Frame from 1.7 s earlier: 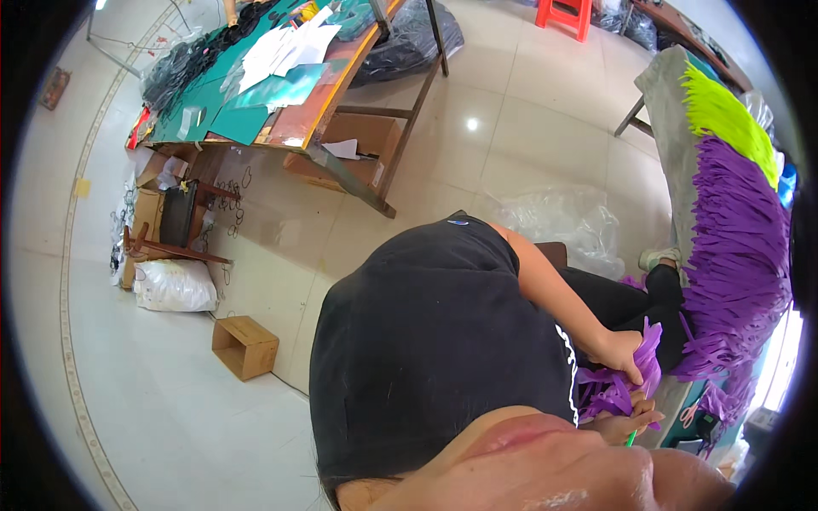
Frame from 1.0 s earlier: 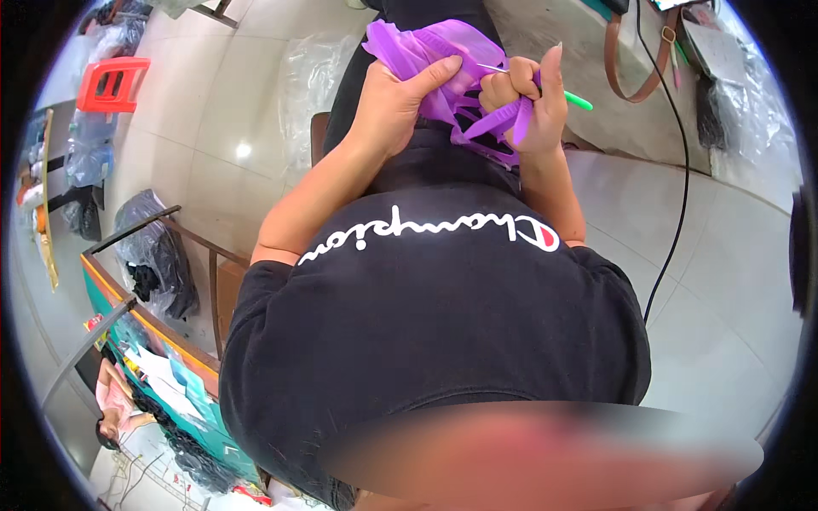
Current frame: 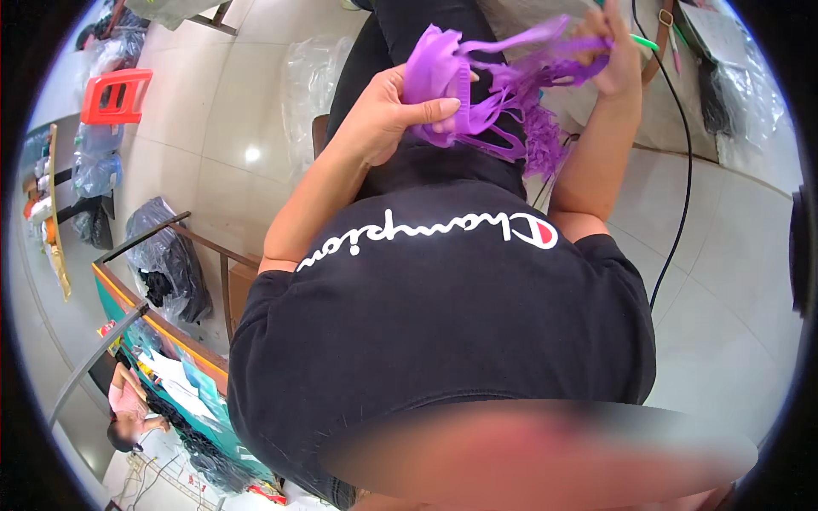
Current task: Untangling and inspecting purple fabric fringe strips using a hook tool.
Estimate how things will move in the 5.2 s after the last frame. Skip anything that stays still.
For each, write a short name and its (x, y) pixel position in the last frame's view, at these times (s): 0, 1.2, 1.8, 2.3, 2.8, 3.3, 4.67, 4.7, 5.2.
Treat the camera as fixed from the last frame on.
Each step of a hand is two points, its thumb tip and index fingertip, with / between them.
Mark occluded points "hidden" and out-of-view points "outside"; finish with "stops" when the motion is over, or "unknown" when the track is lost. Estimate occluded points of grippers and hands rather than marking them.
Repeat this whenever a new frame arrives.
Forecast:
purple molded strip sheet: (447, 92) (420, 88) (422, 89) (421, 88) (426, 91) (437, 98) (418, 82) (418, 83) (414, 92)
green-handled hook tool: (636, 40) (534, 106) (522, 130) (512, 126) (559, 60) (519, 33) (501, 131) (497, 132) (472, 110)
bunch of purple strips: (556, 66) (475, 119) (466, 128) (456, 124) (507, 69) (477, 50) (456, 127) (453, 130) (440, 119)
left hand: (460, 106)/(464, 79) (434, 53)/(439, 45) (430, 55)/(436, 56) (427, 55)/(428, 55) (420, 50)/(422, 43) (443, 66)/(437, 65) (415, 43)/(410, 48) (415, 43)/(409, 50) (416, 53)/(405, 64)
right hand: (624, 9)/(620, 45) (533, 60)/(500, 98) (512, 79)/(491, 116) (494, 68)/(485, 111) (537, 22)/(519, 56) outside/(468, 28) (447, 107)/(467, 112) (441, 109)/(462, 112) (422, 77)/(453, 110)

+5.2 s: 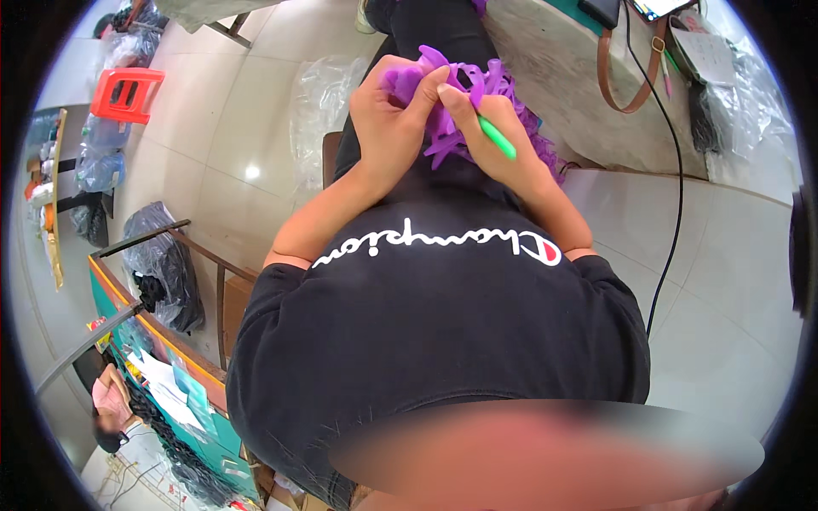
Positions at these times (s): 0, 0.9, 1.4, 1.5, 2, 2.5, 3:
purple molded strip sheet: (435, 109) (449, 106) (455, 104) (458, 97) (431, 92) (478, 114) (478, 114)
green-handled hook tool: (487, 128) (518, 78) (610, 83) (647, 95) (694, 86) (748, 81) (771, 117)
bunch of purple strips: (458, 134) (471, 65) (537, 97) (568, 101) (675, 109) (626, 88) (641, 85)
left hand: (440, 72)/(429, 82) (468, 93)/(452, 71) (413, 69)/(414, 44) (401, 64)/(401, 43) (296, 60)/(298, 53) (494, 104)/(507, 53) (495, 65)/(498, 62)
right hand: (445, 94)/(468, 127) (473, 39)/(489, 76) (580, 36)/(572, 62) (629, 51)/(617, 78) unknown

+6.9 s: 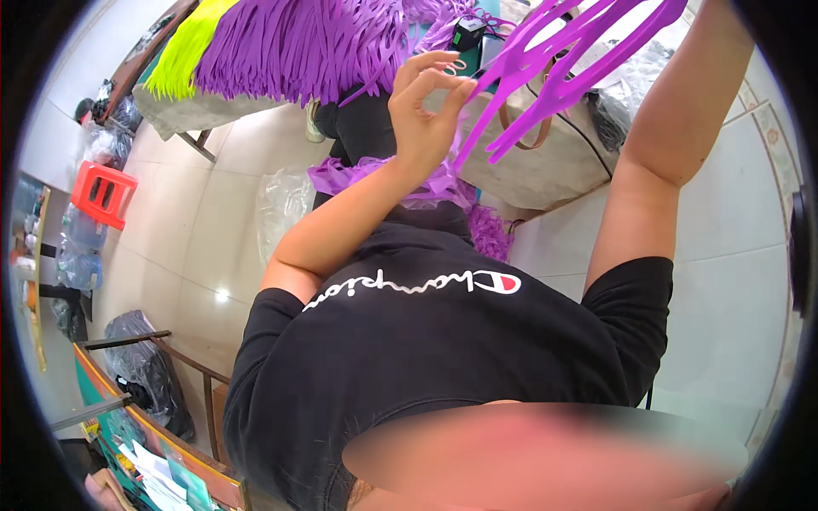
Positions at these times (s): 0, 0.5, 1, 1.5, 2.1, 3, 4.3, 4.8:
green-handled hook tool: hidden hidden hidden (456, 140) (482, 157) (467, 143) hidden hidden
bunch of purple strips: (562, 57) (570, 65) (456, 84) (414, 148) (426, 186) (424, 182) hidden hidden
single forked purple strip: hidden hidden hidden hidden hidden hidden (270, 237) (282, 174)
left hand: (475, 84)/(464, 81) (459, 107)/(457, 96) (433, 136)/(440, 133) (392, 130)/(402, 112) (341, 123)/(337, 121) (381, 153)/(391, 140) (266, 227)/(270, 220) (277, 168)/(281, 168)

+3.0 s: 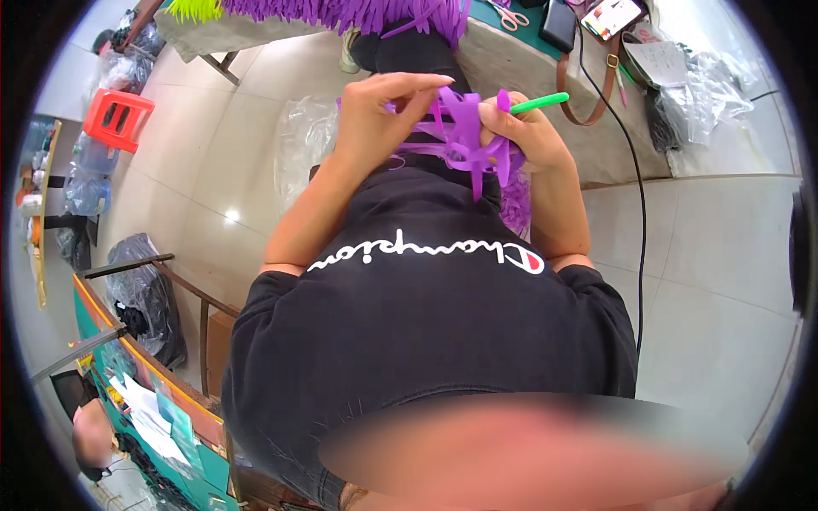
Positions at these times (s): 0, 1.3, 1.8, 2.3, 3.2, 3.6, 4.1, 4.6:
green-handled hook tool: (527, 106) hidden hidden outside (498, 50) (510, 18) (516, 126) (517, 131)
single forked purple strip: hidden (285, 173) (308, 104) (327, 74) (396, 57) (393, 48) (409, 53) (423, 59)
pink-handled scissors: (506, 14) (506, 14) (506, 14) (506, 14) (506, 14) (510, 26) (482, 112) (486, 124)
left hand: (426, 97)/(441, 84) (282, 162)/(287, 155) (303, 97)/(307, 97) (326, 71)/(329, 71) (392, 46)/(417, 48) (428, 58)/(428, 45) (458, 93)/(439, 45) (467, 104)/(449, 50)

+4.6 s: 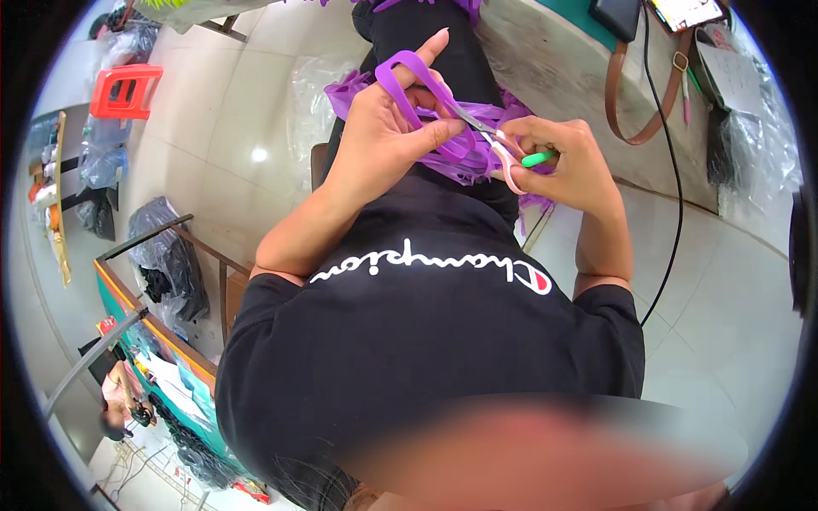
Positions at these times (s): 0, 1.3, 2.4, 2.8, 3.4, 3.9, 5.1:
purple molded strip sheet: (458, 153) (458, 153) (458, 153) (458, 153) (458, 153) (458, 153) (432, 119)
green-handled hook tool: (536, 158) (551, 149) (538, 159) (537, 159) outside hidden (514, 98)
single forked purple strip: (404, 60) (445, 56) (431, 55) (433, 60) (441, 61) outside hidden
pink-handled scissors: (496, 141) (510, 123) (498, 132) (498, 133) outside hidden (572, 3)
left hand: (464, 130)/(445, 43) (483, 145)/(471, 51) (481, 134)/(460, 44) (485, 140)/(466, 50) (477, 112)/(475, 51) (457, 43)/(480, 27) (349, 76)/(361, 74)
right hand: (520, 171)/(510, 137) (530, 155)/(523, 116) (515, 168)/(513, 126) (515, 167)/(512, 128) (572, 1)/(589, 2) outside (491, 108)/(501, 105)

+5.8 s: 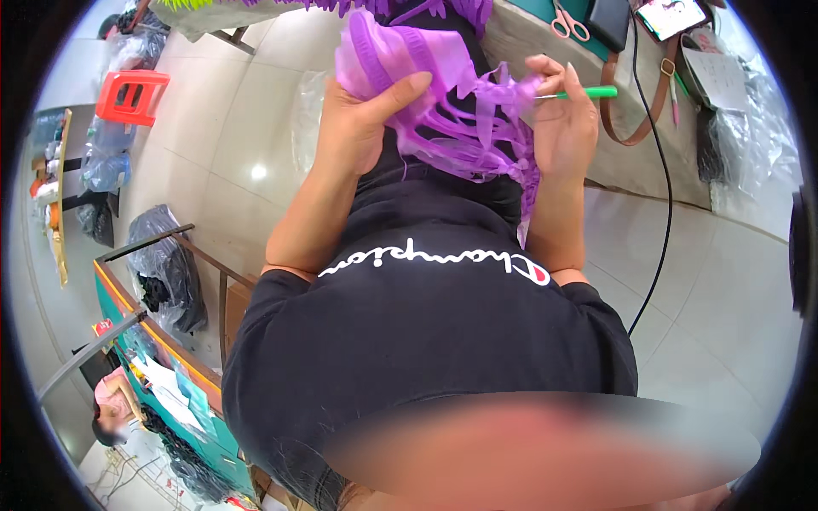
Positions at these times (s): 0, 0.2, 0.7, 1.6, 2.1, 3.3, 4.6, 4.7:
purple molded strip sheet: (435, 96) (436, 92) (432, 106) (435, 107) (440, 106) (456, 118) stops
green-handled hook tool: (583, 93) (579, 98) (529, 100) (527, 104) (529, 102) hidden (502, 158) (502, 157)
left hand: (421, 81)/(417, 58) (440, 87)/(430, 57) (435, 86)/(432, 68) (434, 85)/(429, 69) (435, 85)/(430, 69) (440, 110)/(446, 107) (453, 72)/(457, 87) (453, 72)/(456, 88)
right hand: (583, 71)/(545, 75) (563, 84)/(526, 94) (496, 87)/(489, 78) (496, 91)/(489, 82) (499, 89)/(490, 81) (628, 1)/(625, 5) (478, 116)/(479, 106) (478, 117)/(479, 108)

